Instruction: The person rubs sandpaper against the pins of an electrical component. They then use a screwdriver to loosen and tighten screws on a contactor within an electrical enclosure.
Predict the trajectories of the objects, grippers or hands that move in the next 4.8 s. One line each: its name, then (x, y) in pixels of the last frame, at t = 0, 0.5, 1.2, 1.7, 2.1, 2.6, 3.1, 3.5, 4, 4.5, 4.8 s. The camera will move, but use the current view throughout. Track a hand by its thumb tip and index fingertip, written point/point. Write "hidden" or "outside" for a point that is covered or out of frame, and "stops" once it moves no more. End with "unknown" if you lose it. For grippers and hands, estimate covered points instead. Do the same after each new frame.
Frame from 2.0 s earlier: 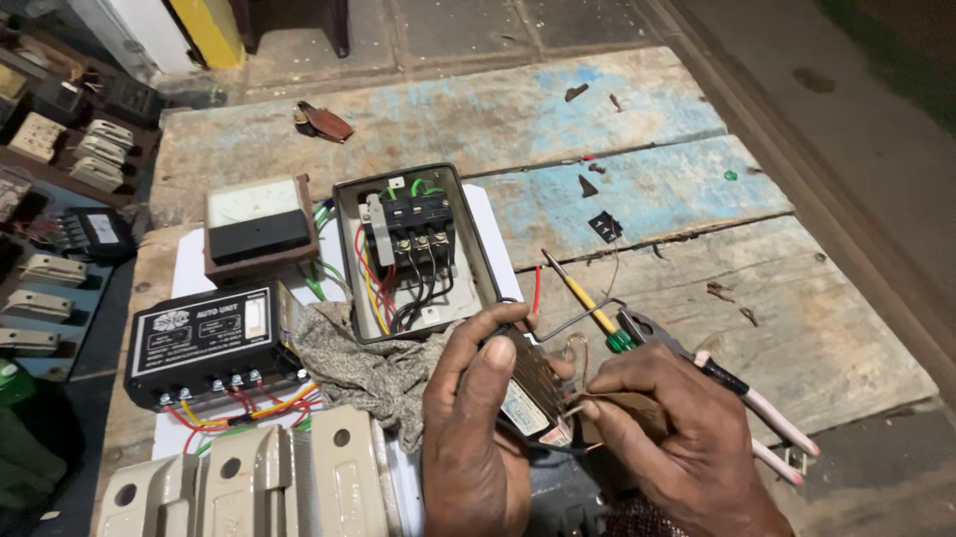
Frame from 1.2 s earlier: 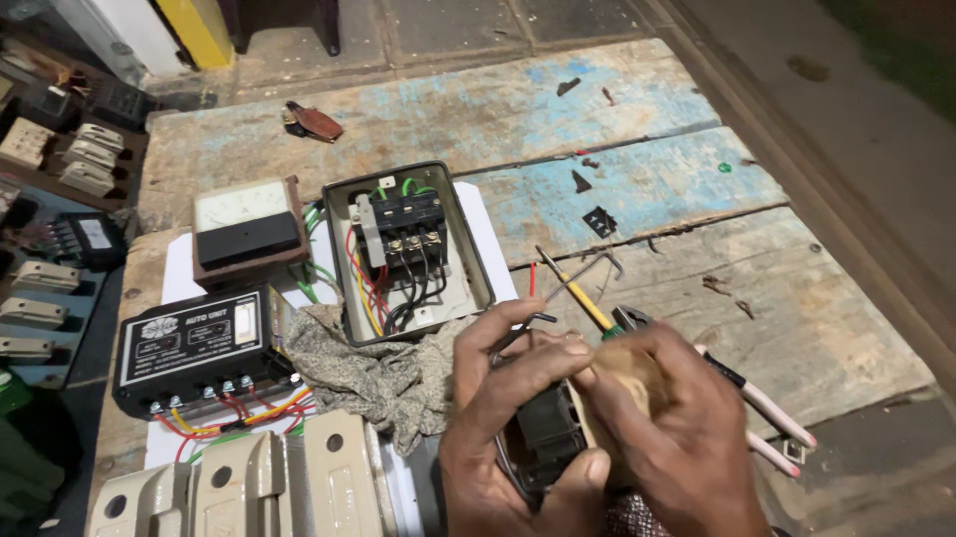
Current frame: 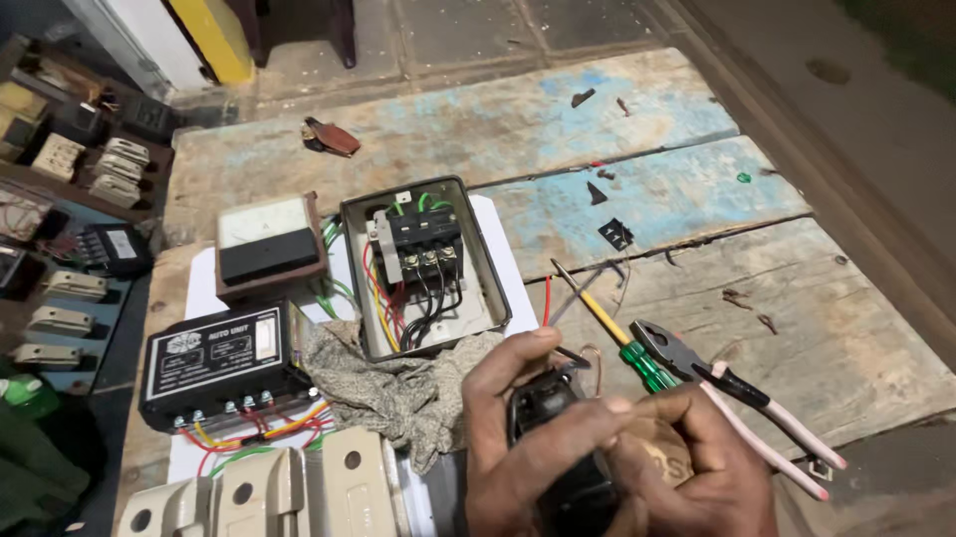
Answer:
black relay with metal pins: (560, 447) (627, 469) (650, 476) (572, 451) (557, 452) (561, 442) (556, 443) (549, 444) (559, 441) (538, 429) (534, 421)
piece of sandpaper: (657, 450) (643, 382) (669, 402) (684, 457) (642, 449) (661, 455) (655, 457) (620, 422) (633, 430) (679, 446) (635, 439)
left hand: (646, 454)/(622, 403) (712, 478)/(694, 446) (733, 498)/(675, 449) (648, 485)/(619, 419) (643, 461)/(631, 435) (643, 462)/(633, 437) (641, 447)/(636, 431) (627, 457)/(579, 386) (634, 467)/(591, 388) (573, 443)/(540, 346) (561, 438)/(539, 349)
right hand: (615, 432)/(624, 412) (620, 404)/(619, 396) (642, 420)/(630, 399) (651, 434)/(670, 429) (604, 443)/(619, 430) (624, 444)/(646, 441) (615, 447)/(640, 443) (597, 423)/(609, 424) (592, 431)/(609, 424) (660, 427)/(665, 419) (619, 440)/(629, 431)

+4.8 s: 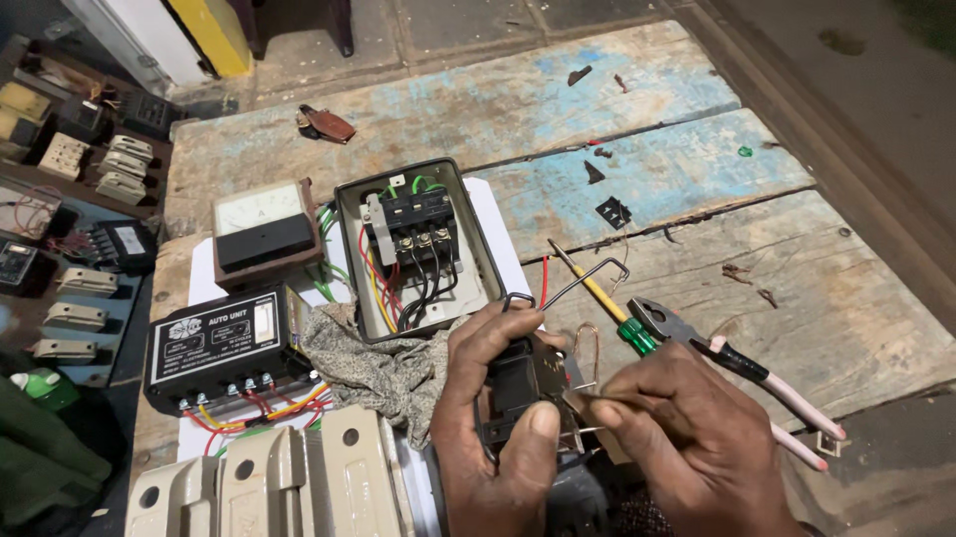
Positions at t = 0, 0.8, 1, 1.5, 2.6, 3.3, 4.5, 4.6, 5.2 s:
black relay with metal pins: (523, 391) (531, 389) (538, 392) (571, 396) (507, 383) (519, 400) (517, 391) (518, 400) (523, 395)
piece of sandpaper: (627, 410) (659, 416) (692, 408) (667, 441) (592, 346) (599, 361) (597, 347) (603, 365) (596, 334)
left hand: (549, 406)/(529, 321) (519, 375)/(524, 316) (476, 347)/(533, 311) (505, 352)/(568, 316) (537, 338)/(509, 319) (530, 344)/(502, 329) (524, 345)/(494, 329) (525, 344)/(495, 328) (534, 348)/(499, 327)
right hand: (612, 412)/(622, 403) (647, 411)/(651, 403) (679, 405)/(682, 388) (643, 420)/(646, 419) (563, 338)/(566, 332) (573, 354)/(594, 353) (562, 330)/(586, 342) (568, 352)/(586, 349) (568, 325)/(590, 325)

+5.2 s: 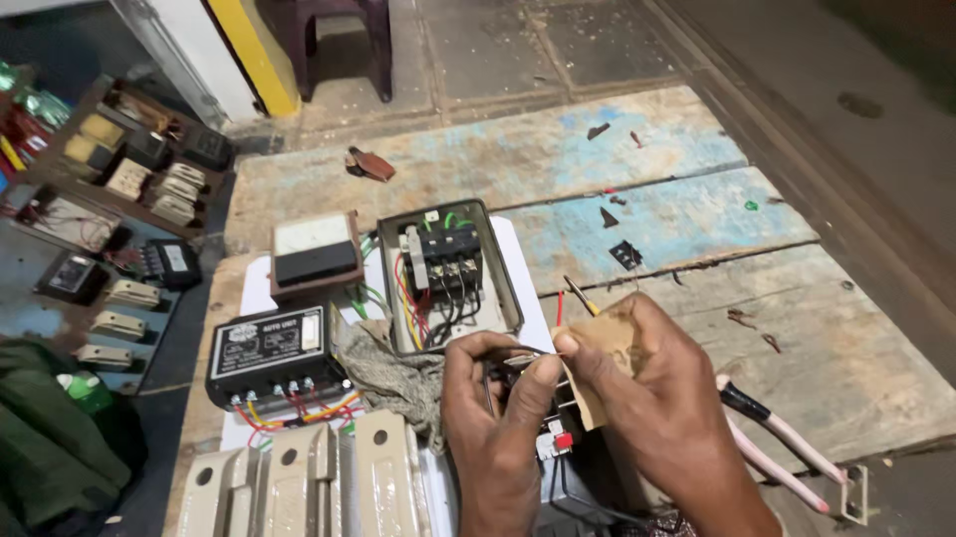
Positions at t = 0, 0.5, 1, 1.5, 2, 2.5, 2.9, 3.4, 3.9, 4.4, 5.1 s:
piece of sandpaper: (603, 358) (605, 410) (592, 362) (610, 401) (625, 388) (597, 360) (596, 366) (610, 402) (599, 363) (612, 408) (610, 379)
left hand: (549, 364)/(518, 346) (546, 356)/(511, 343) (545, 358)/(512, 347) (539, 359)/(508, 345) (536, 356)/(507, 343) (553, 364)/(513, 349) (549, 362)/(513, 346) (551, 364)/(515, 349) (554, 367)/(512, 347) (567, 368)/(516, 348) (570, 372)/(520, 350)
right hand: (579, 348)/(599, 350) (570, 396)/(585, 390) (568, 350)/(587, 354) (575, 382)/(591, 386) (601, 378)/(617, 382) (568, 349)/(583, 355) (571, 359)/(590, 364) (568, 382)/(589, 376) (573, 352)/(592, 354) (572, 386)/(590, 379) (589, 363)/(604, 350)

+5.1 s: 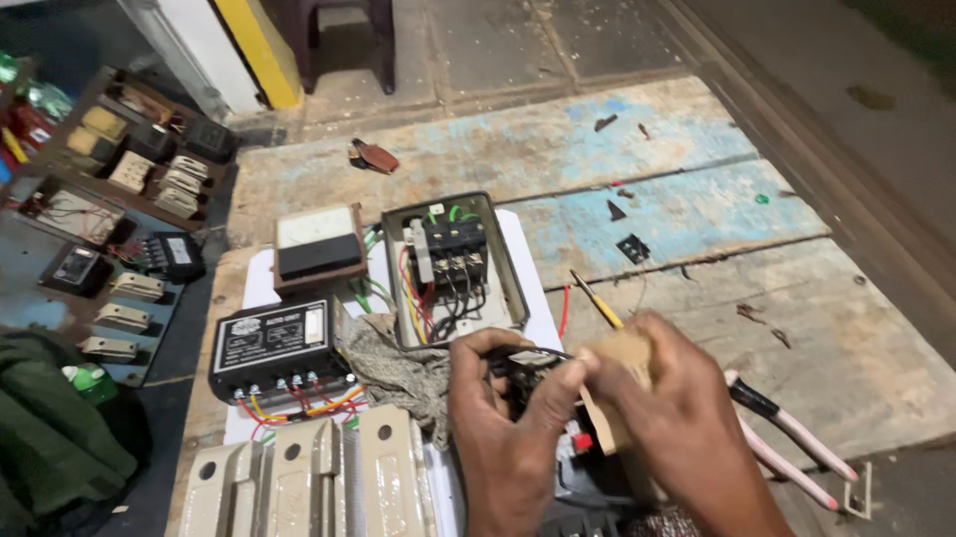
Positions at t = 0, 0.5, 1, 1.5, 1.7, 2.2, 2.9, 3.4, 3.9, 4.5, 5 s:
black relay with metal pins: (550, 400) (541, 404) (543, 402) (541, 410) (544, 403) (542, 405) (537, 404) (524, 405) (523, 415) stops
piece of sandpaper: (615, 376) (620, 404) (614, 366) (619, 407) (611, 370) (619, 417) (638, 418) (740, 396) (811, 328) (683, 331) (660, 341)
left hand: (575, 369)/(524, 347) (557, 359)/(516, 341) (562, 368)/(518, 348) (556, 365)/(514, 347) (563, 367)/(520, 350) (563, 364)/(517, 347) (553, 361)/(509, 343) (534, 362)/(497, 340) (528, 376)/(485, 346) (522, 380)/(478, 352) (533, 383)/(486, 350)
right hand: (593, 360)/(609, 346) (588, 387)/(607, 387) (589, 351)/(602, 365) (584, 389)/(606, 389) (582, 350)/(597, 354) (573, 392)/(592, 387) (602, 399)/(621, 395) (698, 341)/(713, 391) (835, 316)/(831, 341) (702, 327)/(706, 339) (679, 330)/(690, 330)

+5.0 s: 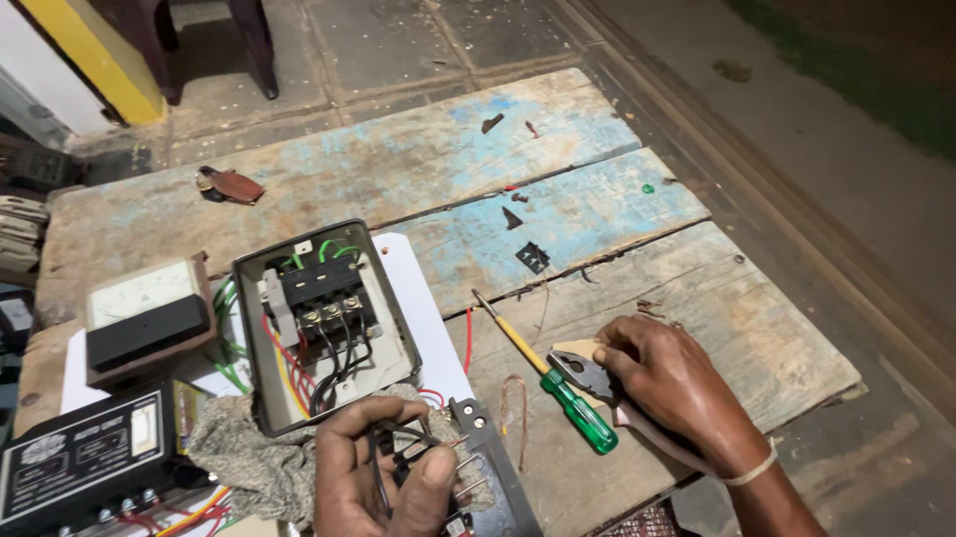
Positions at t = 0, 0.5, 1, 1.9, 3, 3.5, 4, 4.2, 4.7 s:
black relay with metal pins: (426, 480) (425, 482) (428, 478) (444, 455) (424, 417) (449, 427) (446, 425) (444, 425) (445, 416)
small square black plastic piece: (532, 257) (532, 257) (532, 257) (532, 257) (532, 257) (530, 255) (547, 259) (547, 245) (549, 230)
loop of bare copper wire: (514, 415) (512, 422) (538, 364) (571, 289) stops
left hand: (438, 448)/(387, 408) (431, 440)/(389, 397) (439, 438)/(389, 398) (411, 437)/(417, 395) (417, 428)/(369, 385) (448, 421)/(390, 385) (462, 435)/(390, 379) (465, 441)/(385, 373) (452, 438)/(383, 368)
right hand: (594, 351)/(605, 347) (516, 398)/(498, 379) (550, 347)/(547, 342) (580, 410)/(551, 395) (587, 266)/(584, 254) (519, 264)/(530, 250) (541, 245)/(541, 245) (544, 234)/(544, 228) (542, 227)/(549, 215)

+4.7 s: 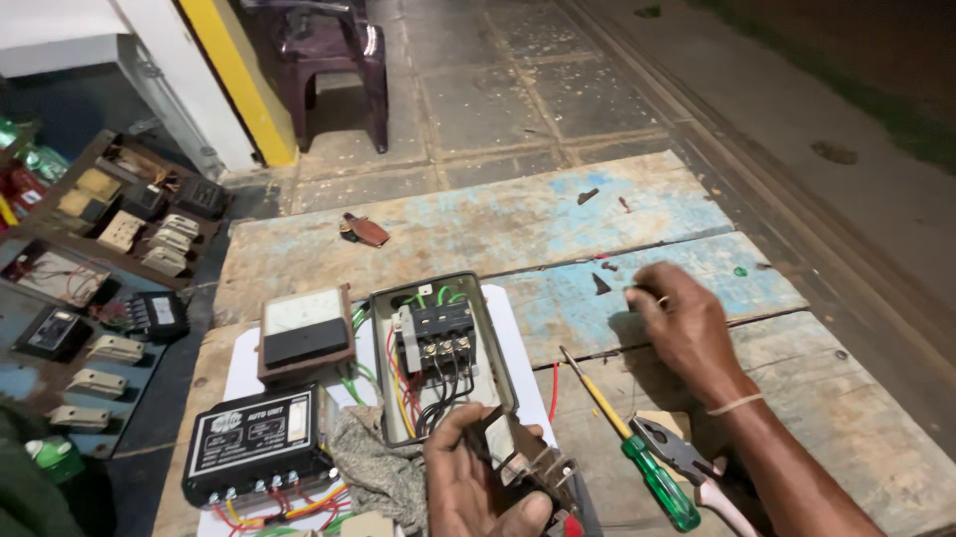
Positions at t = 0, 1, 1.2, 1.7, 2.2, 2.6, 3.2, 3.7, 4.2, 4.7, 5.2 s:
black relay with metal pins: (526, 462) (519, 482) (542, 464) (613, 391) (604, 419) (609, 410) stops
green-handled screwdriver: (629, 437) (629, 437) (629, 437) (651, 477) (648, 450) (727, 367) (710, 319) (552, 283) (543, 282) (517, 266) (501, 257)
small square black plastic piece: (636, 298) (698, 339) (679, 408) (654, 435) (629, 460) (611, 480) stops
left hand: (542, 484)/(476, 408) (537, 487)/(504, 402) (589, 483)/(534, 390) (664, 434)/(627, 350) (641, 451)/(611, 364) (632, 442)/(600, 354) (563, 367)/(566, 343) (424, 366)/(426, 315) (429, 386)/(455, 331) (431, 383)/(455, 332) (420, 382)/(455, 331)
right hand: (631, 295)/(638, 284) (703, 336)/(695, 320) (680, 402)/(670, 385) (656, 479)/(657, 431) (668, 512)/(673, 466) (807, 408)/(805, 392) (838, 301)/(793, 308) (598, 229)/(606, 263) (580, 217)/(598, 256) (525, 191)/(561, 233) (497, 173)/(551, 224)

